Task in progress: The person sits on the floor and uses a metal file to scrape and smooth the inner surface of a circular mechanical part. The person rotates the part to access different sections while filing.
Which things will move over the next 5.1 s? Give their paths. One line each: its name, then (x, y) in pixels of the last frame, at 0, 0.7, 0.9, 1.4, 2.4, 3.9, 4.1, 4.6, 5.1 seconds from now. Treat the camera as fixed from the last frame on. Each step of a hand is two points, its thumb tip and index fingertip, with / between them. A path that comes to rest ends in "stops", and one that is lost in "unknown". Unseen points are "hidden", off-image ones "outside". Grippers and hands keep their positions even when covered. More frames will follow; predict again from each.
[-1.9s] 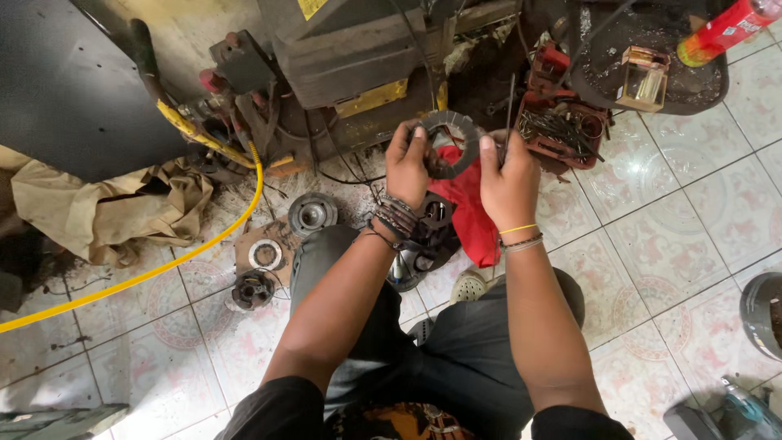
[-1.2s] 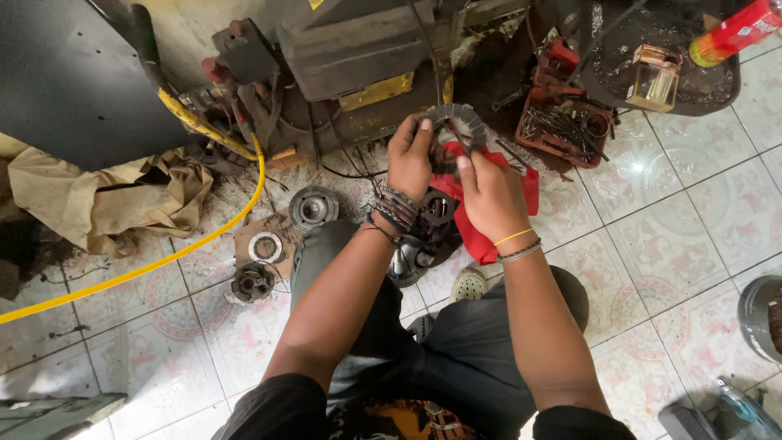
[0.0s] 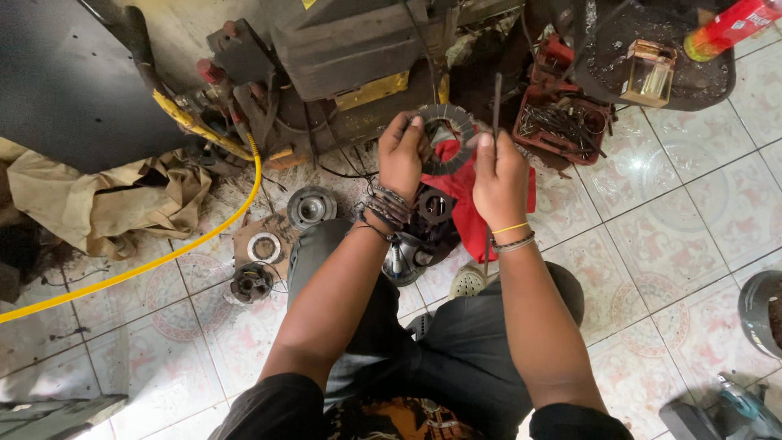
dark grooved clutch plate ring: (442, 139) (437, 150) (441, 147) (442, 145) (430, 124) (429, 126) (431, 126) (431, 126) (436, 133)
long thin metal file: (492, 165) (489, 167) (493, 165) (495, 157) (454, 172) (476, 155) (457, 169) (453, 171) (477, 157)
left hand: (417, 121)/(428, 120) (396, 115)/(423, 135) (425, 129)/(431, 129) (423, 128)/(432, 123) (399, 112)/(410, 104) (403, 115)/(411, 109) (406, 117)/(414, 109) (406, 117)/(413, 109) (412, 120)/(420, 115)
right hand: (490, 135)/(471, 144) (471, 143)/(471, 148) (477, 138)/(474, 141) (481, 138)/(475, 138) (438, 156)/(441, 160) (479, 143)/(467, 158) (443, 153)/(441, 171) (440, 156)/(440, 176) (478, 142)/(456, 157)

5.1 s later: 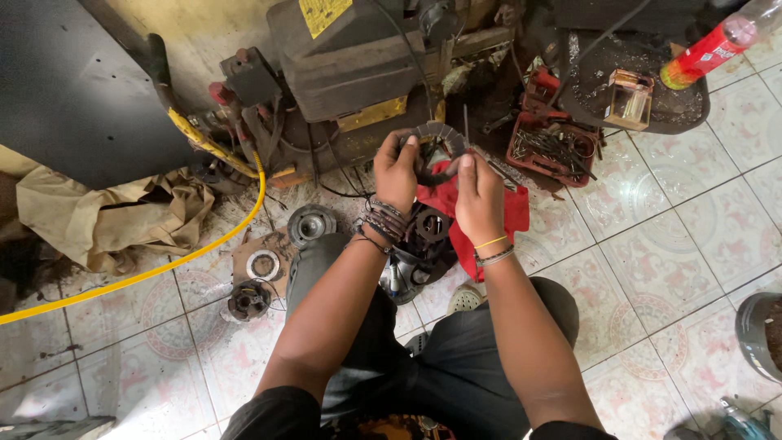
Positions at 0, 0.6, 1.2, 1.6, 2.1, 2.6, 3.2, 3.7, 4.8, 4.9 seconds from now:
long thin metal file: (470, 174) (449, 186) (459, 179) (485, 187) (465, 181) (453, 187) (484, 183) (493, 172) (470, 177) (488, 175)
right hand: (471, 159)/(451, 174) (438, 173)/(434, 193) (454, 166)/(439, 182) (466, 160)/(462, 171) (458, 165)/(443, 187) (443, 171)/(439, 196) (482, 152)/(474, 157) (481, 150)/(480, 150) (471, 161)/(449, 172) (478, 154)/(473, 149)

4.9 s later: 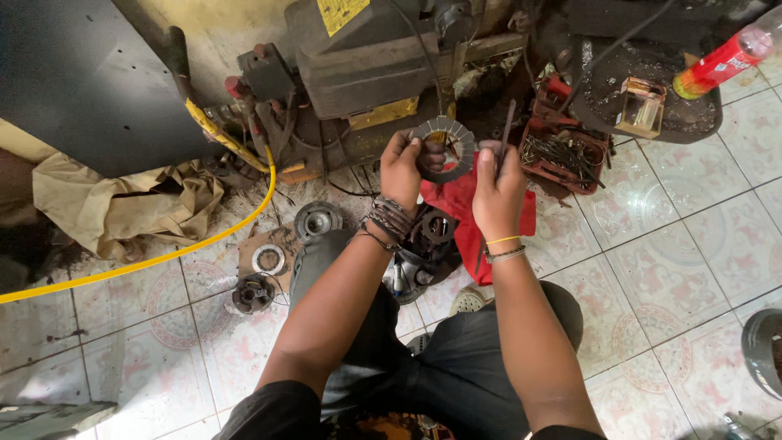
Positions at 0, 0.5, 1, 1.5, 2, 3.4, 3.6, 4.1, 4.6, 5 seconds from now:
long thin metal file: (497, 176) (496, 176) (459, 188) (483, 178) (492, 183) (488, 180) (496, 179) (473, 177) (460, 183) (471, 174)
left hand: (415, 140)/(424, 135) (400, 135)/(405, 136) (407, 138)/(418, 134) (413, 137)/(425, 138) (420, 133)/(433, 135) (413, 139)/(425, 132) (426, 142)/(437, 133) (413, 135)/(423, 128) (415, 137)/(425, 129) (419, 138)/(430, 131)
right hand: (489, 155)/(483, 149) (485, 151)/(482, 155) (447, 173)/(448, 197) (482, 158)/(464, 170) (474, 158)/(475, 176) (491, 153)/(470, 165) (483, 152)/(479, 165) (467, 160)/(458, 185) (448, 164)/(448, 185) (469, 155)/(450, 176)

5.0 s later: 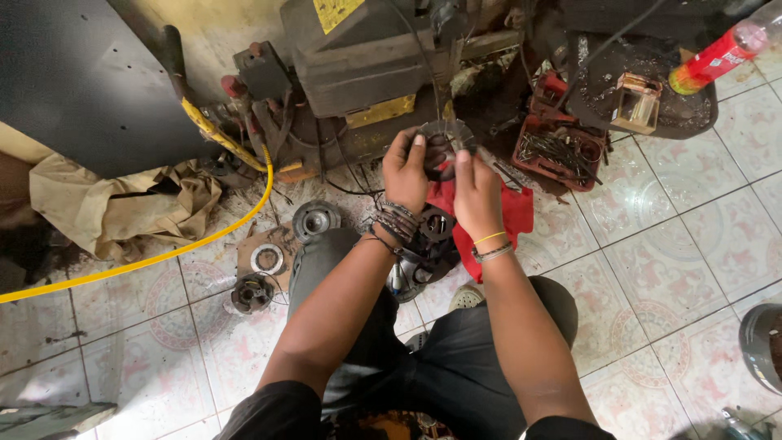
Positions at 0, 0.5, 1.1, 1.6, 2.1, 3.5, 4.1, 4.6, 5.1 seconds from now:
long thin metal file: (469, 172) (501, 180) (475, 176) (460, 182) (473, 173) (461, 180) (494, 175) (468, 180) (465, 182)
right hand: (467, 153)/(448, 175) (489, 148)/(484, 154) (467, 159)/(462, 169) (445, 167)/(448, 182) (467, 157)/(461, 167) (448, 165)/(447, 181) (479, 150)/(476, 162) (451, 160)/(456, 178) (452, 162)/(454, 184)

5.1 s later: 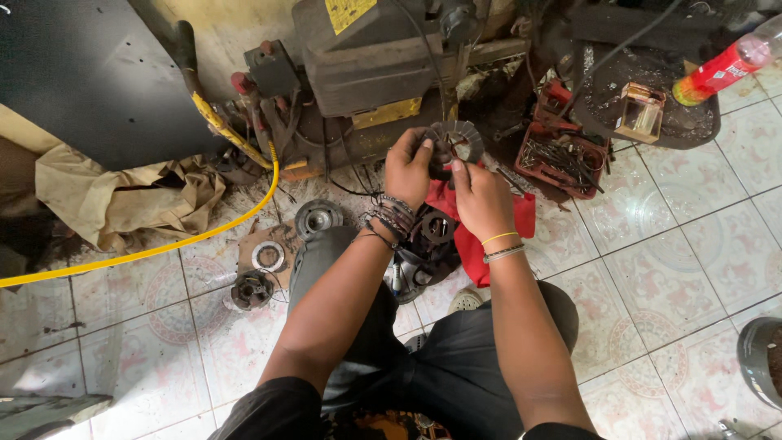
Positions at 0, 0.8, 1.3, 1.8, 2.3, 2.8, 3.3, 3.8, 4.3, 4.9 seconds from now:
long thin metal file: (469, 183) (505, 172) (466, 183) (466, 182) (509, 172) (491, 176) (467, 182) (489, 174) (505, 170) (467, 183)
right hand: (457, 164)/(458, 185) (499, 148)/(490, 148) (453, 164)/(455, 181) (454, 162)/(453, 175) (496, 146)/(500, 143) (493, 148)/(473, 166) (455, 165)/(457, 185) (487, 150)/(476, 162) (505, 147)/(495, 149) (455, 165)/(455, 185)

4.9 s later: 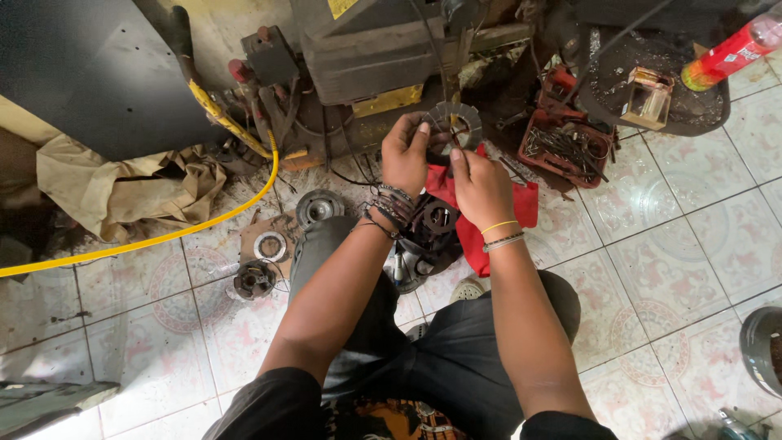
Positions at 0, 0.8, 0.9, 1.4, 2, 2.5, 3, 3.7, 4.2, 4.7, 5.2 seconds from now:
dark grooved clutch plate ring: (450, 132) (460, 142) (454, 137) (449, 132) (451, 137) (462, 143) (453, 135) (455, 138) (460, 146) (459, 140) (448, 129)
long thin metal file: (468, 171) (504, 160) (505, 159) (469, 169) (484, 162) (503, 163) (470, 170) (468, 165) (466, 166) (501, 165) (468, 170)
left hand: (424, 125)/(431, 115) (443, 130)/(449, 123) (436, 128)/(441, 117) (425, 125)/(430, 112) (429, 128)/(436, 119) (451, 133)/(456, 124) (426, 126)/(432, 118) (431, 127)/(439, 121) (441, 138)/(445, 130) (442, 129)/(447, 120) (420, 122)/(424, 114)
right hand: (456, 153)/(455, 174) (489, 135)/(486, 145) (500, 133)/(496, 130) (455, 149)/(458, 170) (486, 138)/(466, 154) (484, 140)/(484, 150) (458, 150)/(459, 172) (457, 151)/(455, 172) (456, 146)/(453, 167) (484, 139)/(480, 156) (456, 153)/(455, 175)

